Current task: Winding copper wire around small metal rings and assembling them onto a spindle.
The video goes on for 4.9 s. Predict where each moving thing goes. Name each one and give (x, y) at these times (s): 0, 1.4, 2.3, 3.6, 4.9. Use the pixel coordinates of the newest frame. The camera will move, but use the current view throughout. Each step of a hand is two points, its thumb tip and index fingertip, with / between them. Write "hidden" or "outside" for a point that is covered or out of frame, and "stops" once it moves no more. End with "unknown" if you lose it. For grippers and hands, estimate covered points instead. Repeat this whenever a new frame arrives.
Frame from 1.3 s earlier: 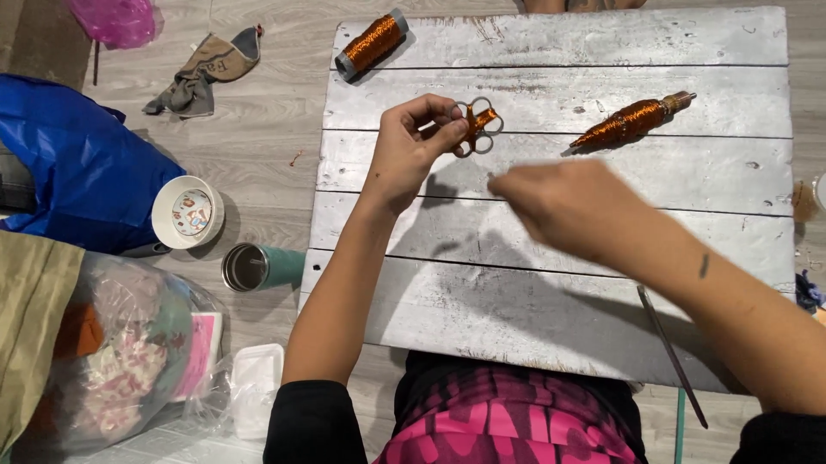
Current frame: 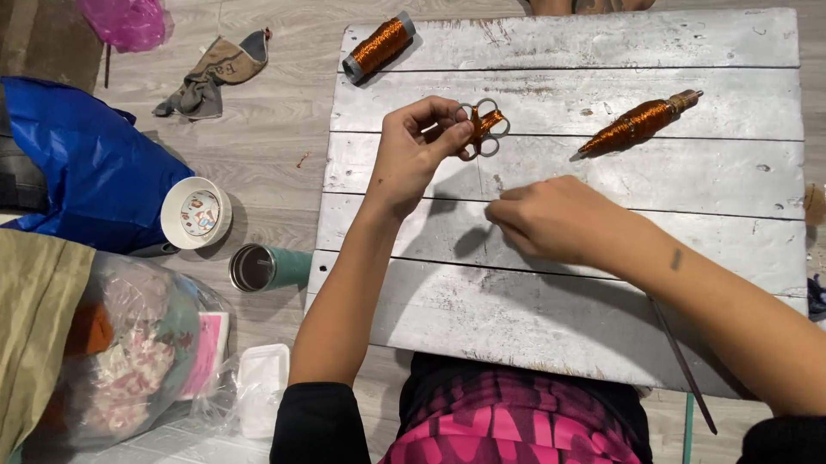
metal ring cluster wrapped in copper wire: (481, 129) (478, 134) (483, 139) (494, 148) (472, 120)
left hand: (472, 122)/(468, 117) (461, 127)/(462, 120) (466, 131)/(466, 125) (486, 153)/(480, 145) (462, 124)/(461, 115)
right hand: (507, 223)/(509, 224) (502, 163)/(498, 172) (518, 168)/(496, 174) (521, 62)/(510, 75) (500, 198)/(507, 202)

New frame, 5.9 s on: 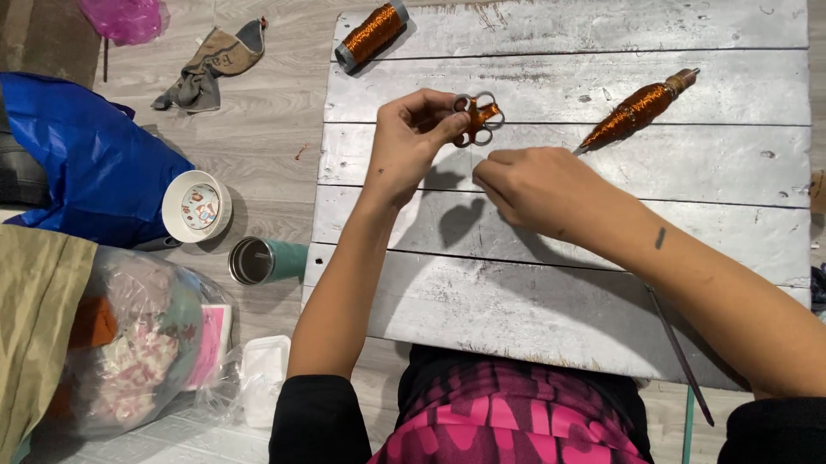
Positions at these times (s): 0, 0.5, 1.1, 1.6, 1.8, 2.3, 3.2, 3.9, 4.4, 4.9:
metal ring cluster wrapped in copper wire: (476, 120) (499, 151) (487, 128) (486, 120) (478, 107) (514, 145) (472, 102) (498, 118) (515, 151) (517, 153)
left hand: (469, 116)/(464, 105) (486, 157)/(482, 106) (478, 133)/(458, 99) (469, 120)/(445, 96) (467, 110)/(439, 101) (503, 150)/(474, 133) (453, 105)/(459, 82) (487, 124)/(485, 107) (500, 149)/(506, 135) (503, 150)/(510, 133)
right hand: (488, 180)/(490, 183) (530, 99)/(517, 95) (519, 128)/(506, 122) (504, 156)/(499, 157) (498, 170)/(509, 176) (548, 107)/(525, 102) (498, 143)/(483, 152) (498, 144)/(489, 81) (532, 130)/(504, 95) (527, 146)/(505, 100)

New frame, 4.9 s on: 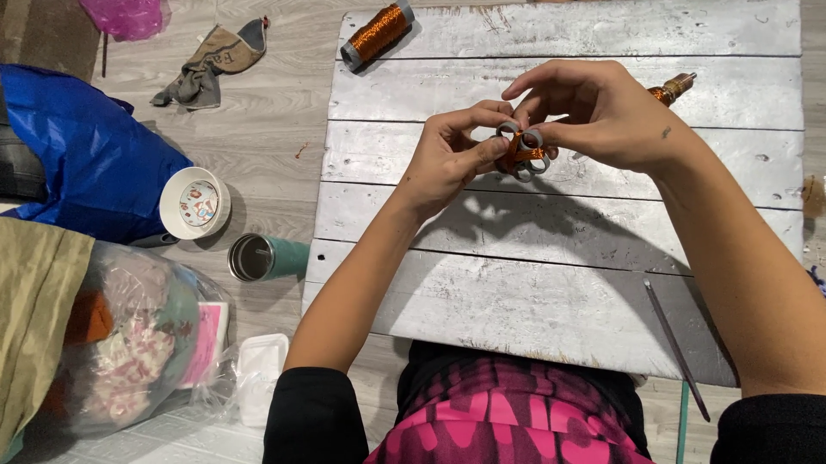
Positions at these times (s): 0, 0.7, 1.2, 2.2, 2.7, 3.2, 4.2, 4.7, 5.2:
metal ring cluster wrapped in copper wire: (521, 150) (502, 116) (482, 105) (507, 138) (505, 135) (508, 122) (489, 134) (485, 139) (488, 130)
tapered spindle of copper wire: (659, 97) (659, 97) (659, 97) (659, 97) (659, 97) (659, 97) (630, 111) stops
left hand: (507, 147)/(514, 129) (485, 118)/(489, 109) (469, 100)/(467, 101) (501, 139)/(503, 126) (497, 136)/(502, 124) (490, 127)/(496, 112) (507, 152)/(498, 132) (501, 148)/(498, 137) (505, 142)/(502, 126)
right hand: (531, 143)/(510, 97) (528, 167)/(510, 165) (520, 188)/(513, 182) (534, 83)/(523, 85) (546, 67)/(530, 73) (524, 143)/(518, 151) (546, 139)/(540, 130) (557, 117)/(542, 116) (548, 129)/(551, 110)

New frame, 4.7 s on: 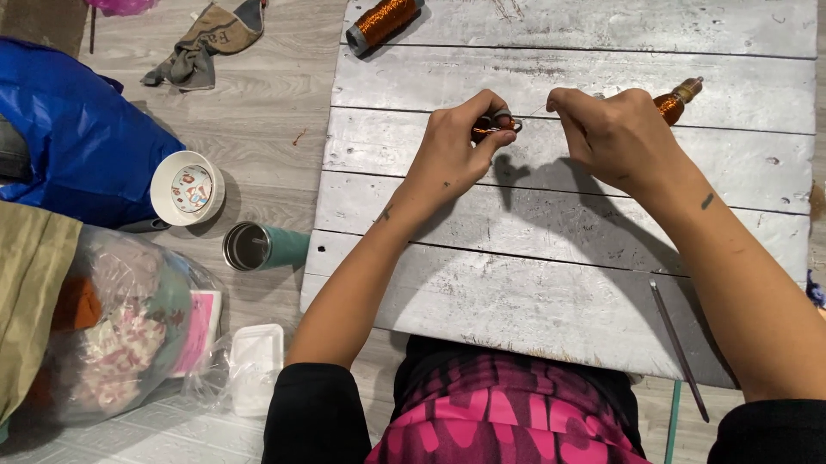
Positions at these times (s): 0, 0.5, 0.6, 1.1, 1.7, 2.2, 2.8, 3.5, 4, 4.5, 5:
metal ring cluster wrapped in copper wire: (496, 126) (502, 117) (507, 119) (512, 119) (523, 122) (531, 129) (522, 115) (526, 122) (536, 126) (532, 125) (525, 133)
left hand: (512, 137)/(510, 125) (519, 130)/(517, 114) (522, 132)/(524, 113) (528, 133)/(530, 107) (536, 123)/(537, 115) (539, 131)/(543, 123) (528, 127)/(530, 113) (527, 136)/(530, 122) (526, 141)/(538, 129) (534, 142)/(548, 99) (525, 151)/(543, 117)
right hand: (570, 105)/(554, 104) (560, 118)/(566, 98) (562, 120)/(564, 109) (563, 120)/(572, 120) (551, 134)/(554, 138) (553, 130)/(555, 132) (609, 115)/(580, 118) (563, 132)/(573, 126) (552, 138)/(561, 121) (559, 130)/(559, 118) (569, 118)/(565, 119)

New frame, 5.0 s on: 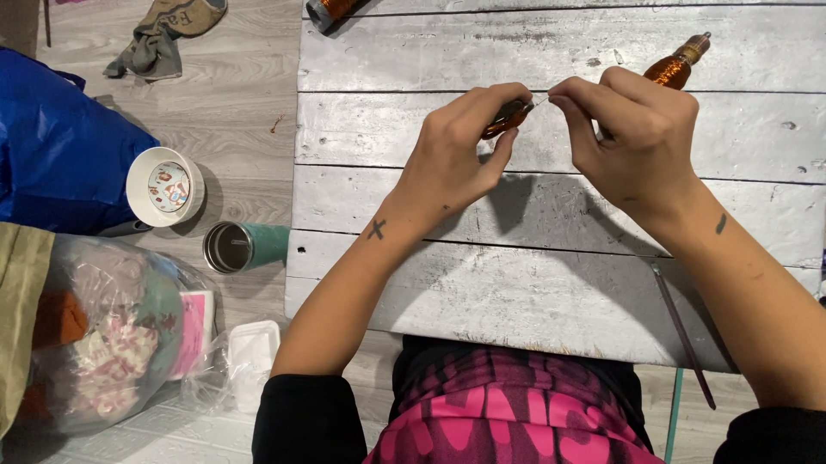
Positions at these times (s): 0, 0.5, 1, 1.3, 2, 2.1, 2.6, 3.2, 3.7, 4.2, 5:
metal ring cluster wrapped in copper wire: (508, 115) (492, 130) (490, 108) (497, 98) (508, 99) (506, 101) (495, 104) (506, 113) (514, 117) (513, 112) (522, 119)
left hand: (511, 135)/(528, 95) (521, 122)/(530, 115) (515, 115)/(519, 114) (516, 118)/(519, 109) (522, 125)/(530, 112) (524, 123)/(532, 113) (515, 111)/(521, 102) (518, 115)/(526, 110) (523, 122)/(535, 119) (528, 122)/(533, 121) (535, 130)/(546, 126)
right hand: (560, 91)/(555, 94) (556, 94)/(557, 97) (566, 100)/(573, 99) (560, 110)/(563, 103) (541, 126)/(546, 118) (539, 124)/(546, 117) (554, 117)/(566, 114) (546, 124)/(555, 125) (577, 104)/(578, 99) (578, 105)/(564, 111) (562, 123)/(558, 122)

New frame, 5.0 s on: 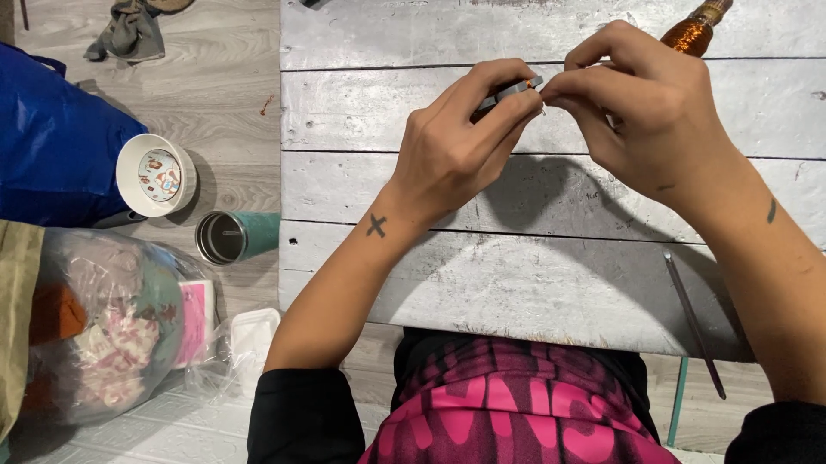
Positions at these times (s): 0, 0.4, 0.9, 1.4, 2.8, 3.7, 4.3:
metal ring cluster wrapped in copper wire: (514, 92) (510, 95) (497, 85) (499, 85) (512, 96) (486, 78) (493, 84)
left hand: (529, 104)/(540, 99) (523, 107)/(534, 100) (509, 93)/(518, 91) (508, 92)/(520, 88) (510, 105)/(518, 103) (504, 82)/(507, 83) (517, 93)/(519, 84)
right hand: (560, 93)/(555, 92) (543, 118)/(538, 124) (549, 128)/(551, 86) (543, 103)/(541, 90) (550, 118)/(561, 63) (543, 105)/(570, 54) (528, 108)/(568, 78)

